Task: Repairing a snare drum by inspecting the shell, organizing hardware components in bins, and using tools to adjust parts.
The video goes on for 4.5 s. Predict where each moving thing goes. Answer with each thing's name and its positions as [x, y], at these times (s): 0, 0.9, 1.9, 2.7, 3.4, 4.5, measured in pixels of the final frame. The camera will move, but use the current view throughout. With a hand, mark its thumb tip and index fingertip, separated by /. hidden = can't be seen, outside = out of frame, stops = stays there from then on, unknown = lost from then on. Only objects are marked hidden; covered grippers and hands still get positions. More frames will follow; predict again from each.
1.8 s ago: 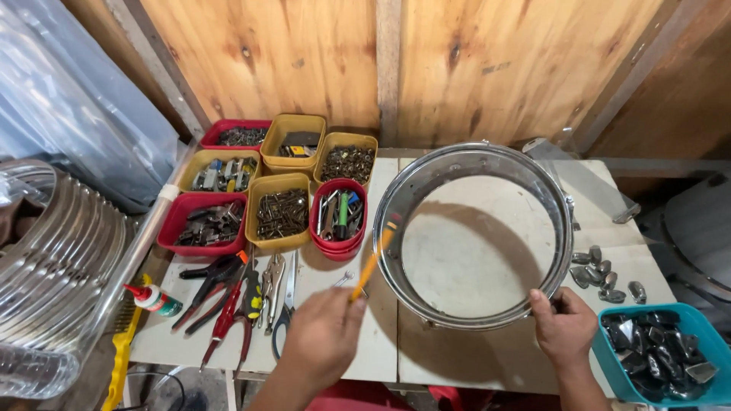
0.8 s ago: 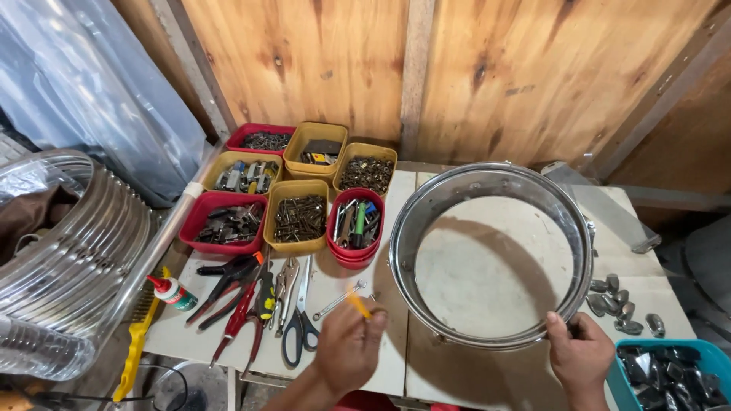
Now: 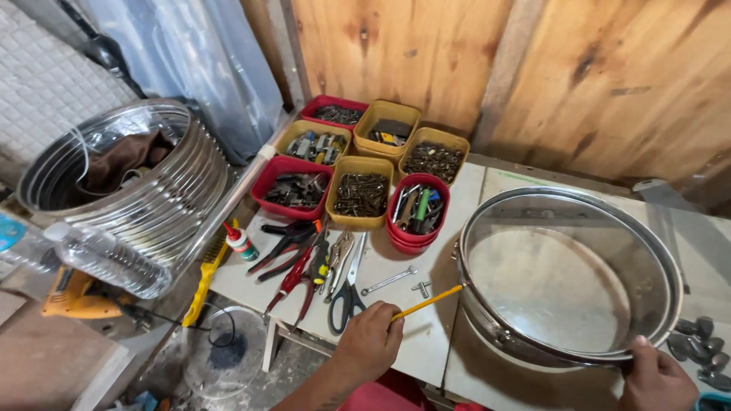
chrome snare drum with clear head: [569, 277] [565, 284] [566, 283] [561, 276] [565, 281] [555, 271]
yellow pencil: [427, 303] [395, 317] [392, 303] [454, 268] [403, 269] [466, 320]
left hand: [402, 321]/[399, 318] [399, 321]/[393, 315] [400, 304]/[393, 314] [417, 289]/[410, 295] [387, 274]/[383, 264] [439, 335]/[426, 336]
right hand: [642, 337]/[627, 351] [634, 349]/[619, 371] [639, 350]/[622, 353] [644, 331]/[639, 354] [648, 340]/[643, 364] [632, 329]/[645, 364]

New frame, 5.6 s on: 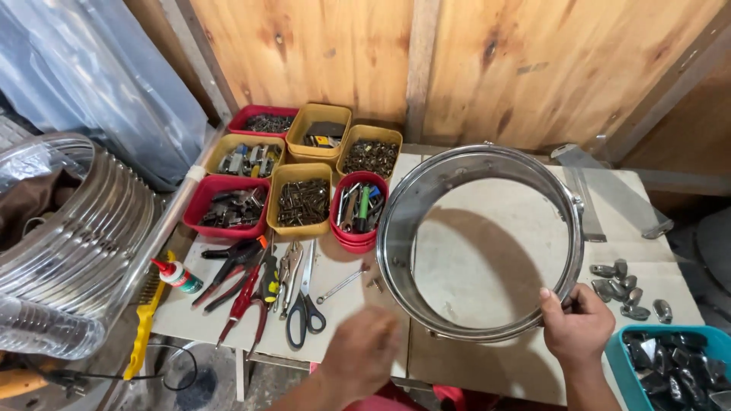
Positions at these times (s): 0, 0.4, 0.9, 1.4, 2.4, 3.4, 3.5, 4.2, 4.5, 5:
chrome snare drum with clear head: [480, 242] [484, 245] [491, 254] [496, 257] [499, 259] [499, 262] stops
yellow pencil: [367, 224] [345, 183] [413, 209] [436, 194] [462, 220] [461, 198] [465, 219] [472, 230] [428, 182] [387, 241]
left hand: [385, 337]/[385, 343] [349, 240]/[362, 248] [408, 222]/[406, 216] [425, 215]/[418, 216] [424, 217]/[424, 205] [428, 215]/[427, 195] [428, 218]/[428, 195] [429, 222]/[433, 204] [411, 213]/[407, 228] [376, 274]/[385, 288]
right hand: [548, 291]/[565, 318] [547, 297]/[561, 323] [554, 299]/[572, 334] [562, 301]/[563, 329] [568, 304]/[574, 338] [570, 307]/[574, 341] [569, 307]/[576, 343] [570, 310]/[581, 349] [582, 287]/[595, 285] [593, 323]/[577, 338]

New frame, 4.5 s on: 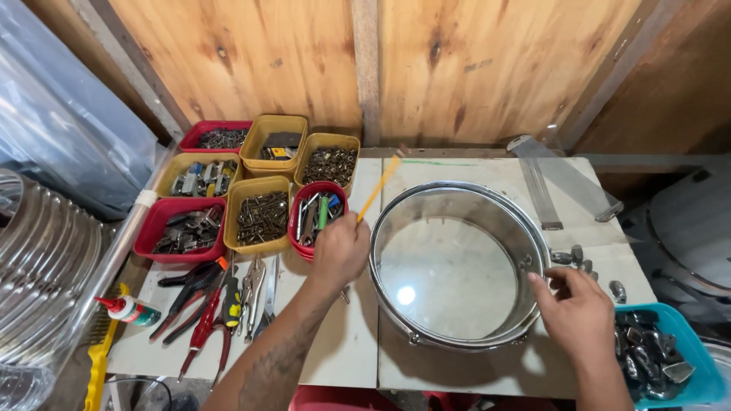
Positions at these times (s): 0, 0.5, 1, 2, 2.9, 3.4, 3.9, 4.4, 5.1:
chrome snare drum with clear head: [459, 266] [459, 266] [445, 262] [462, 238] [467, 258] [461, 260] [461, 260] [463, 242] [441, 244]
yellow pencil: [378, 190] [343, 252] [372, 237] [369, 273] [385, 303] [393, 307] [393, 296] [393, 284] [352, 184]
left hand: [363, 222]/[361, 238] [334, 288]/[345, 300] [353, 280]/[360, 295] [351, 310]/[360, 312] [357, 329]/[366, 342] [365, 333]/[364, 351] unknown
right hand: [535, 280]/[548, 277] [552, 313]/[539, 329] [519, 294]/[513, 322] [582, 228]/[560, 259] [555, 277]/[556, 270] [567, 258]/[553, 267] [555, 231]/[550, 258] [554, 271]/[532, 280] [476, 291]/[478, 322]

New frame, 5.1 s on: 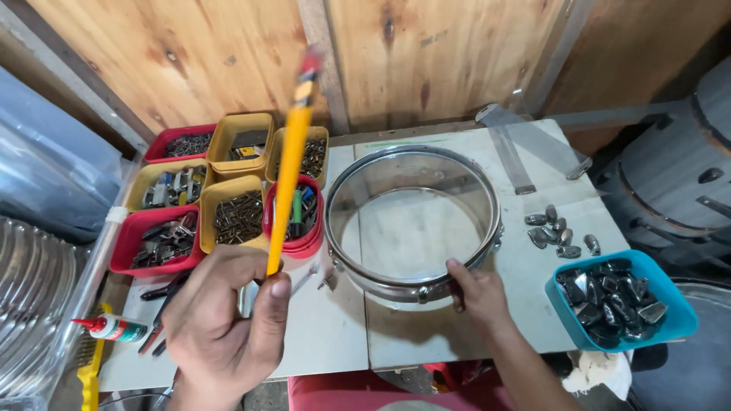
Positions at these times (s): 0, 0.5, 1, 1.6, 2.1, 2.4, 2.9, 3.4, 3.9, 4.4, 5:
yellow pencil: [291, 171] [344, 288] [305, 234] [342, 265] [345, 273] [276, 226] [278, 220] stops
small metal T-shaped drum key: [327, 280] [327, 280] [327, 280] [327, 280] [327, 280] [327, 280] [327, 280] [329, 277] [332, 275] [331, 264] [332, 264]
left hand: [284, 278]/[279, 270] [318, 296]/[317, 307] [307, 293]/[302, 310] [297, 304]/[295, 314] [309, 305]/[301, 317] [263, 255]/[262, 263] [282, 242]/[268, 246] [312, 300]/[328, 288] [333, 277]/[335, 269] [332, 268]/[335, 253] [338, 265]/[339, 255]
right hand: [449, 265]/[454, 295] [452, 257]/[462, 293] [452, 256]/[474, 288] [458, 255]/[473, 290] [463, 257]/[473, 293] [472, 259]/[475, 295] [488, 266]/[487, 289] [487, 282]/[492, 275] [480, 284]/[485, 274] [481, 283]/[483, 270] [468, 283]/[472, 272]

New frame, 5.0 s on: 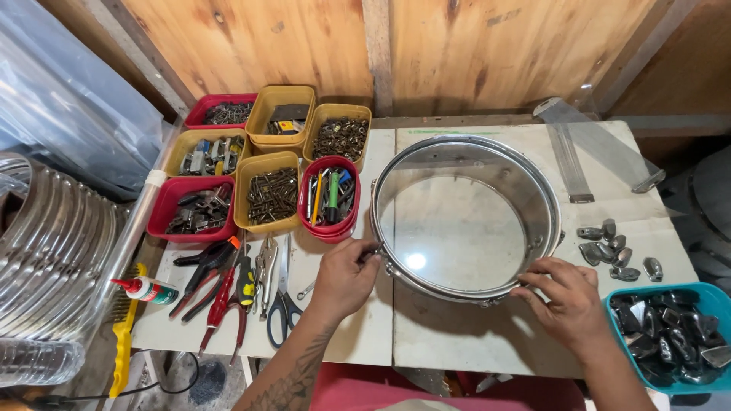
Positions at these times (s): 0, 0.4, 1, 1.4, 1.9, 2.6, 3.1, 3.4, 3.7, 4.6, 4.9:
chrome snare drum with clear head: [466, 219] [463, 215] [462, 217] [460, 215] [460, 226] [453, 233] [468, 223] stops
small metal T-shaped drum key: [371, 253] [365, 247] [362, 244] [342, 257] [324, 269] [322, 271] [345, 274] [368, 268] [384, 263] hidden hidden
left hand: [377, 255]/[378, 244] [370, 251]/[371, 239] [362, 248]/[363, 244] [340, 262]/[337, 255] [320, 272]/[318, 268] [318, 276]/[317, 270] [343, 279]/[344, 269] [369, 271]/[372, 261] [390, 267]/[386, 264] [382, 279]/[388, 268] [386, 284]/[390, 268]
right hand: [514, 291]/[520, 280] [504, 289]/[512, 280] [531, 267]/[545, 275] [516, 261]/[526, 277] [516, 294]/[523, 294] [507, 316]/[518, 307] [529, 277]/[539, 288] [534, 273]/[538, 279] [535, 275]/[537, 281] [531, 272]/[531, 275] [532, 271]/[532, 277]

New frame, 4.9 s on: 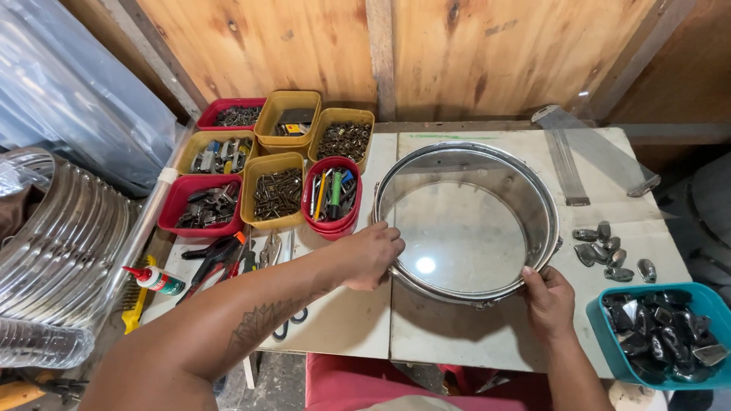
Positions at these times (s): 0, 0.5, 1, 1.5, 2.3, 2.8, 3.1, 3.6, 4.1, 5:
small metal T-shaped drum key: hidden hidden hidden [495, 294] [422, 262] hidden hidden hidden hidden hidden
left hand: [384, 276]/[389, 261] [397, 255]/[392, 252] [479, 306]/[480, 304] [482, 304]/[489, 300] [459, 293]/[447, 262] [439, 297]/[419, 284] [442, 288]/[418, 287] stops
right hand: [526, 269]/[527, 275] [531, 269]/[526, 286] [530, 288]/[534, 285] [507, 312]/[508, 296] [484, 320]/[499, 296] [478, 307]/[508, 307] [478, 306]/[505, 307] [478, 307]/[508, 308] [543, 277]/[524, 263] [588, 247]/[566, 239]

